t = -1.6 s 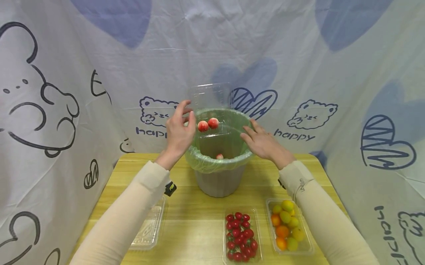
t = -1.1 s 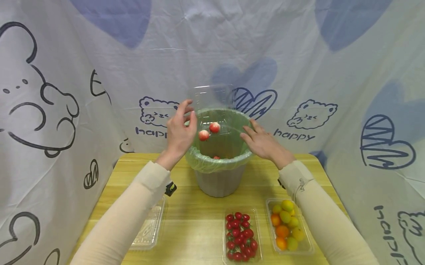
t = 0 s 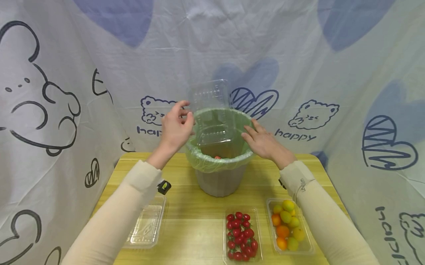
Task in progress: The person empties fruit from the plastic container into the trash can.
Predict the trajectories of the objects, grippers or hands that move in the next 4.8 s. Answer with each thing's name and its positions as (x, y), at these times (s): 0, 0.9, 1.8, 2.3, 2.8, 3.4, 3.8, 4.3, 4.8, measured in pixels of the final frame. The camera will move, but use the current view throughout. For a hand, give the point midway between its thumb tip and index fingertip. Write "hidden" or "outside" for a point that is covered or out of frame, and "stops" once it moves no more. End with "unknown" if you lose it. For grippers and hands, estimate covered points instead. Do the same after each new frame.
clear plastic container: (212, 113) (206, 130) (198, 156) (196, 175) (192, 189) (192, 209) (192, 218) (192, 222) (191, 225)
left hand: (191, 109) (187, 120) (180, 147) (178, 164) (177, 177) (179, 198) (179, 203) (178, 206) (177, 209)

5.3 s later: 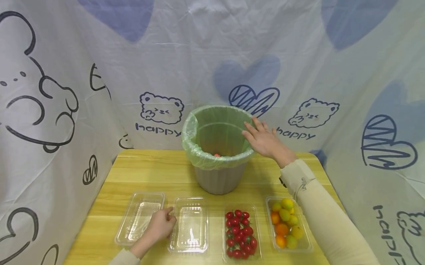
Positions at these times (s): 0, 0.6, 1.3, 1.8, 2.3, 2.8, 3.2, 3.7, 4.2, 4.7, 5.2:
clear plastic container: (241, 233) (241, 233) (241, 233) (241, 233) (241, 233) (241, 233) (242, 233) (244, 237) (241, 234) (238, 225) (238, 216)
bunch of red cherry tomatoes: (240, 234) (240, 234) (240, 234) (240, 234) (240, 234) (240, 234) (241, 234) (244, 239) (241, 235) (239, 226) (238, 218)
left hand: (175, 209) (173, 202) (198, 203) (213, 209) (217, 211) (220, 215) (222, 218) (228, 224) (225, 218) (220, 209) (218, 199)

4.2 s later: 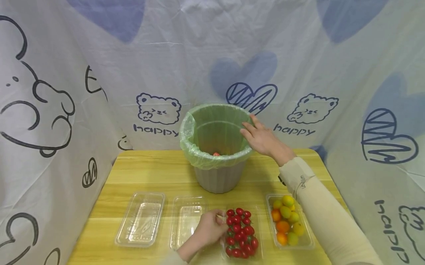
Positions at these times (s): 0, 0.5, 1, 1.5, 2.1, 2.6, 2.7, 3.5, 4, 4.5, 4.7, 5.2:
clear plastic container: (241, 233) (238, 224) (237, 215) (234, 203) (231, 186) (225, 158) (223, 152) (215, 125) (213, 119) (212, 116) (211, 114) (211, 112)
bunch of red cherry tomatoes: (241, 233) (239, 225) (238, 217) (235, 206) (231, 188) (225, 162) (223, 156) (215, 128) (212, 122) (212, 116) stops
left hand: (225, 217) (220, 208) (217, 199) (214, 189) (209, 174) (201, 150) (200, 146) (194, 123) (192, 117) (193, 113) stops

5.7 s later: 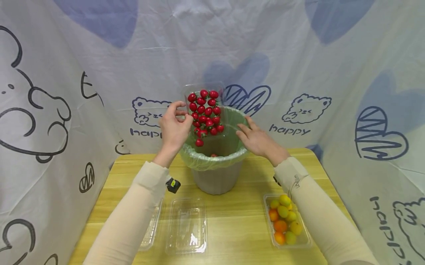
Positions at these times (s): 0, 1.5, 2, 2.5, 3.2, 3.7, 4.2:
bunch of red cherry tomatoes: (205, 114) (207, 123) (208, 122) (206, 126) (198, 128) (209, 154) (209, 154)

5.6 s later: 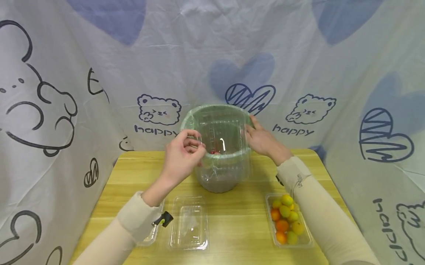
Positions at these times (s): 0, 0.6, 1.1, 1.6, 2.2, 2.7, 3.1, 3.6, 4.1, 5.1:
clear plastic container: (224, 146) (227, 164) (231, 182) (233, 200) (233, 210) (237, 217) (239, 220) (241, 224) (242, 228) (242, 230)
left hand: (203, 143) (207, 159) (209, 174) (212, 190) (214, 198) (219, 204) (220, 205) (223, 209) stops

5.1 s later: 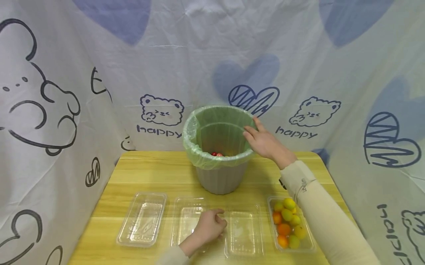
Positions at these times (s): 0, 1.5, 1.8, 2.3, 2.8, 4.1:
left hand: (222, 212) (189, 124) (189, 125) (193, 123) stops

